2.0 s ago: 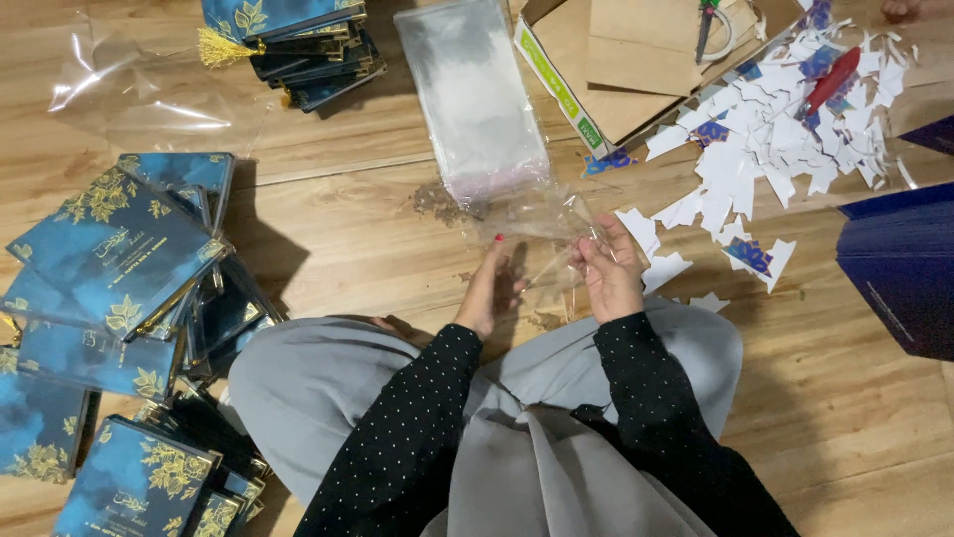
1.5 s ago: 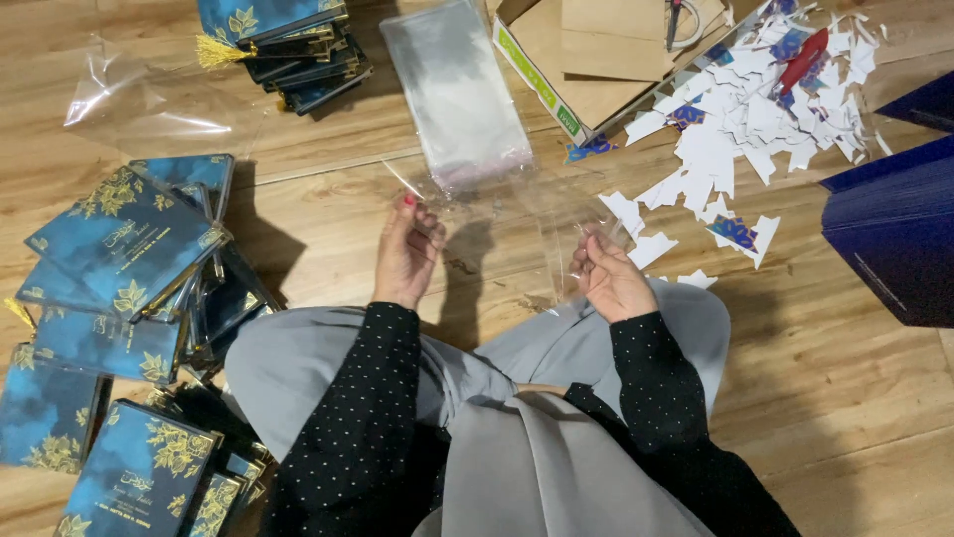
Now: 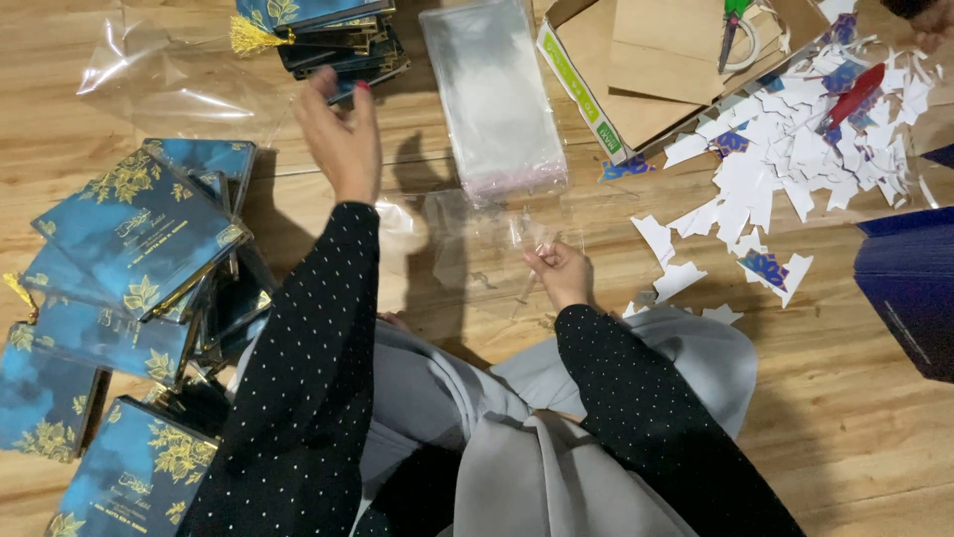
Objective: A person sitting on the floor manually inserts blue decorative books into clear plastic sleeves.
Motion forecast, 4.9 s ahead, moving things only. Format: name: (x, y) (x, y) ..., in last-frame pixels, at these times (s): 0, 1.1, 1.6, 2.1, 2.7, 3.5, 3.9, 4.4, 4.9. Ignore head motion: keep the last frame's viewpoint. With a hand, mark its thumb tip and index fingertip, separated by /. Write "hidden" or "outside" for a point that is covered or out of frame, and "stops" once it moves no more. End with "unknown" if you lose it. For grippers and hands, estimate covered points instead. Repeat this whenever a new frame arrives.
blue book with gold leaves and tassel: (310, 7) (380, 28) (537, 274) (582, 288) (587, 257) (594, 257) (592, 257) (561, 274) (640, 243)
clear plastic sleeve: (480, 242) (455, 277) (455, 277) (455, 277) (455, 277) (455, 277) (455, 277) (455, 277) (493, 279)
left hand: (358, 88)/(330, 71) (354, 64)/(281, 35) (493, 252)/(497, 252) (522, 282)/(545, 288) (534, 267)/(507, 242) (539, 263)/(533, 258) (564, 274)/(519, 226) (531, 293)/(511, 280) (569, 273)/(543, 246)
right hand: (526, 256)/(537, 259) (432, 66)/(433, 62) (592, 247)/(643, 150) (623, 275)/(617, 257) (616, 275)/(593, 258) (631, 276)/(608, 259) (628, 274)/(603, 258) (542, 297)/(616, 268) (654, 259)/(610, 267)

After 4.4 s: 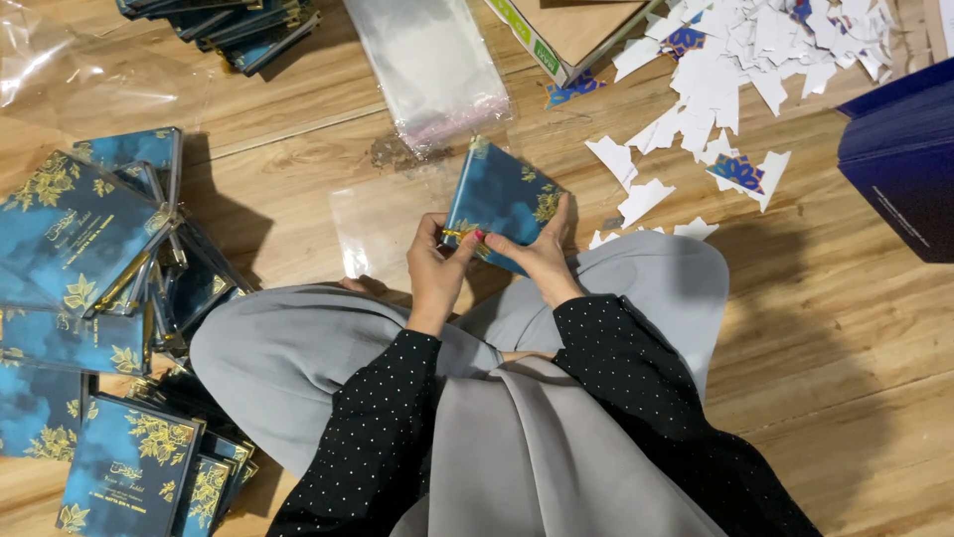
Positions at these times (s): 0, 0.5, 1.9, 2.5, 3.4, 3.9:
blue book with gold leaves and tassel: (504, 207) (585, 162) (499, 225) (487, 238) (496, 222) (498, 216)
clear plastic sleeve: (402, 224) (428, 222) (343, 222) (333, 226) (350, 242) (360, 237)
left hand: (476, 232)/(456, 222) (508, 204)/(483, 182) (416, 245)/(406, 245) (405, 230)/(399, 225) (432, 241)/(432, 236) (434, 247)/(433, 228)
right hand: (485, 233)/(568, 194) (603, 177)/(563, 194) (499, 245)/(536, 197) (482, 261)/(532, 191) (487, 246)/(557, 169) (482, 232)/(564, 153)

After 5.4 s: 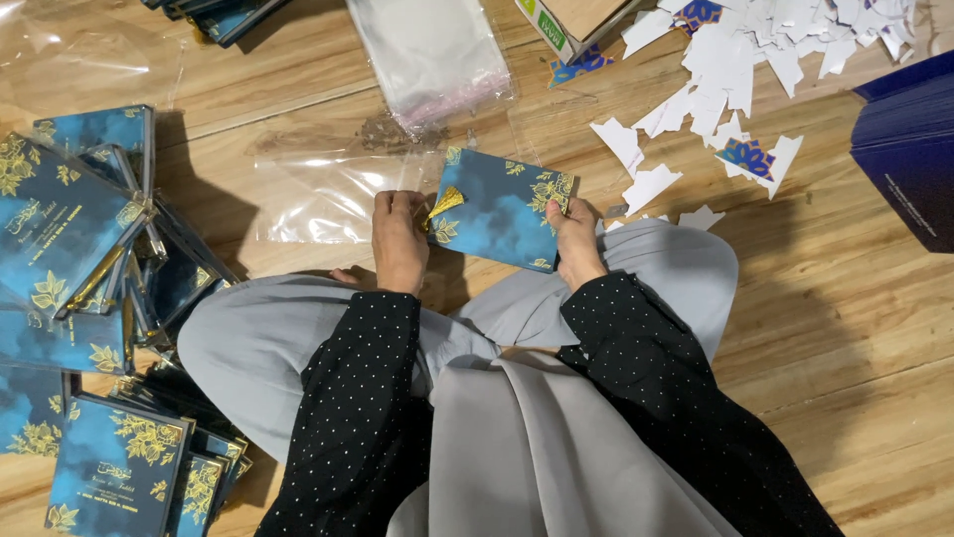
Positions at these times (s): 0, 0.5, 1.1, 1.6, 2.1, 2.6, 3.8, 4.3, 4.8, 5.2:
blue book with gold leaves and tassel: (502, 210) (499, 202) (490, 212) (484, 217) (478, 220) (481, 220) (467, 235) stops
clear plastic sleeve: (346, 189) (337, 202) (345, 177) (329, 184) (326, 182) (329, 179) (306, 214) (316, 217) stops
left hand: (409, 229)/(417, 202) (420, 231)/(419, 200) (410, 218)/(405, 185) (427, 208)/(411, 184) (423, 180)/(422, 180) (422, 166)/(419, 169) (390, 186)/(395, 185) (402, 171)/(393, 188) (394, 190)/(401, 187) (404, 180)/(405, 180)
right hand: (549, 197)/(549, 205) (541, 194)/(546, 191) (530, 208)/(534, 211) (520, 220)/(528, 214) (517, 223)/(525, 217) (515, 221)/(521, 217) (512, 228)/(517, 219) stops

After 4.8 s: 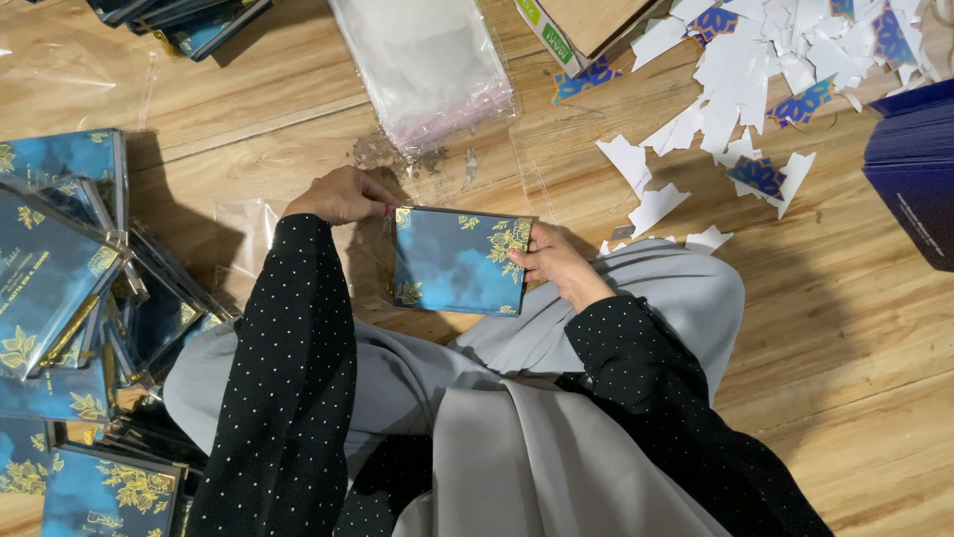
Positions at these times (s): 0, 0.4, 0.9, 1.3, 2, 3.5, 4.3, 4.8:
blue book with gold leaves and tassel: (461, 261) (460, 260) (456, 259) (465, 212) (519, 245) (520, 230) (571, 242) (563, 248)
clear plastic sleeve: (306, 251) (305, 249) (311, 209) (411, 179) (504, 152) (493, 137) (556, 169) (539, 180)
left hand: (387, 214)/(394, 209) (397, 207)/(398, 203) (435, 216)/(444, 208) (374, 201)/(356, 218) (455, 194)/(458, 194) (457, 206)/(445, 203) (523, 214)/(530, 210) (536, 262)/(540, 260)
right hand: (506, 255)/(509, 239) (507, 254)/(509, 240) (504, 253)/(508, 239) (514, 235)/(515, 225) (552, 177)/(548, 176) (572, 245)/(567, 251) (619, 184)/(621, 197) (606, 239)/(634, 256)

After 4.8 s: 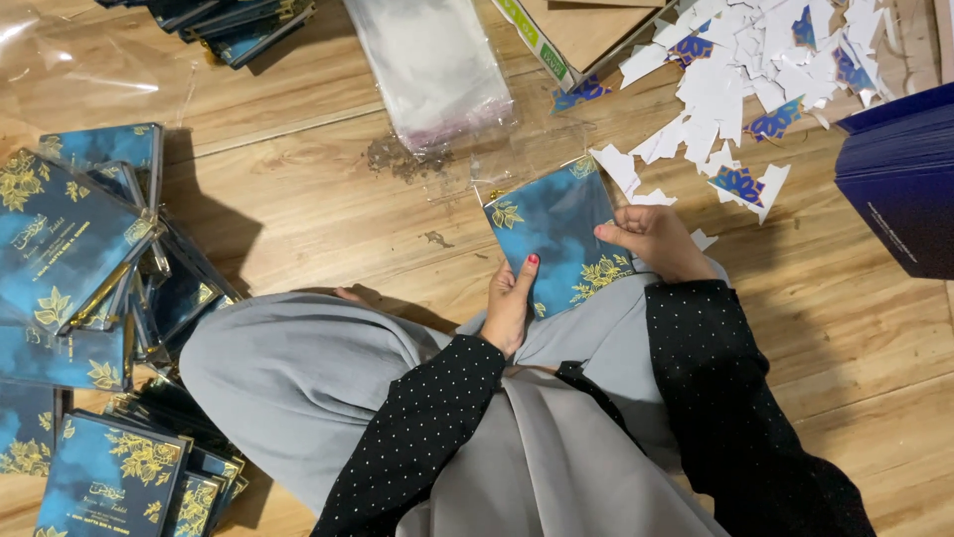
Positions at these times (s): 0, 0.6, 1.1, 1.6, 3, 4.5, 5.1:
blue book with gold leaves and tassel: (559, 239) (559, 230) (558, 246) (555, 210) (544, 196) (490, 275) (494, 287)
clear plastic sleeve: (537, 176) (544, 161) (553, 167) (538, 151) (520, 225) (491, 280) (495, 287)
left hand: (534, 249)/(538, 249) (531, 247)/(530, 238) (529, 259)/(529, 250) (529, 235)/(526, 219) (479, 258)/(439, 173) (457, 285)/(450, 280) (464, 287)/(452, 275)
right hand: (598, 230)/(624, 247) (616, 221)/(612, 223) (616, 155)/(621, 154) (610, 201)/(618, 188) (564, 217)/(574, 190) (522, 266)/(528, 261) (554, 266)/(564, 260)

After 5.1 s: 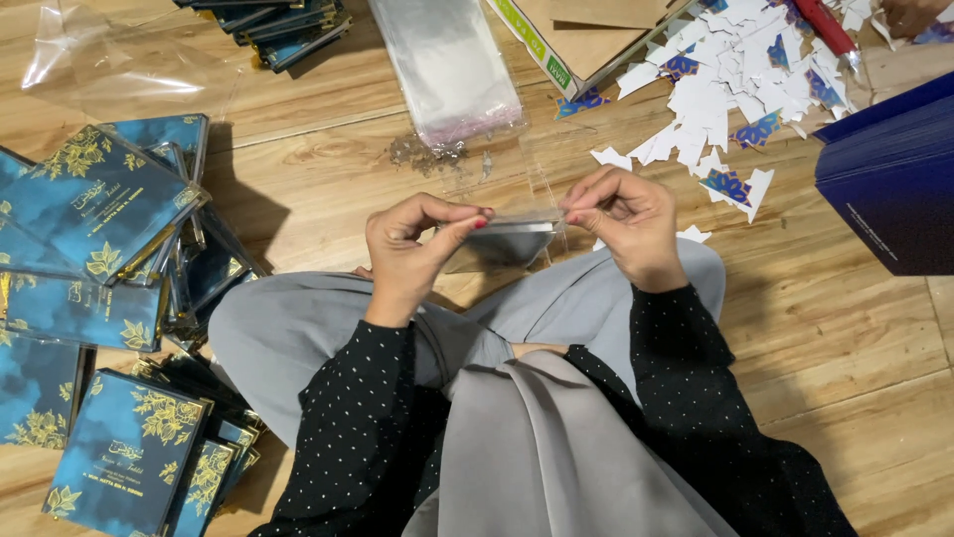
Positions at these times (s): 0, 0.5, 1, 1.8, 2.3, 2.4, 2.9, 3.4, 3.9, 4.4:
blue book with gold leaves and tassel: (510, 243) (494, 240) (491, 245) (492, 248) (470, 80) (464, 59) (470, 153) stops
clear plastic sleeve: (514, 227) (495, 213) (493, 209) (493, 218) (470, 76) (466, 70) (476, 176) stops
left hand: (488, 220)/(477, 210) (478, 242)/(443, 167) (457, 220)/(449, 205) (437, 210)/(436, 204) (403, 51)/(401, 47) (402, 73)/(406, 73) (410, 238)/(407, 238) (444, 251)/(409, 240) (450, 251)/(414, 235) (453, 251)/(416, 235)
right hand: (565, 212)/(575, 207) (514, 243)/(523, 225) (539, 194)/(539, 188) (554, 190)/(549, 191) (548, 40)/(551, 43) (541, 68)/(537, 70) (558, 227)/(544, 231) (453, 278)/(454, 271) (459, 286)/(459, 282) (455, 284)/(456, 281)

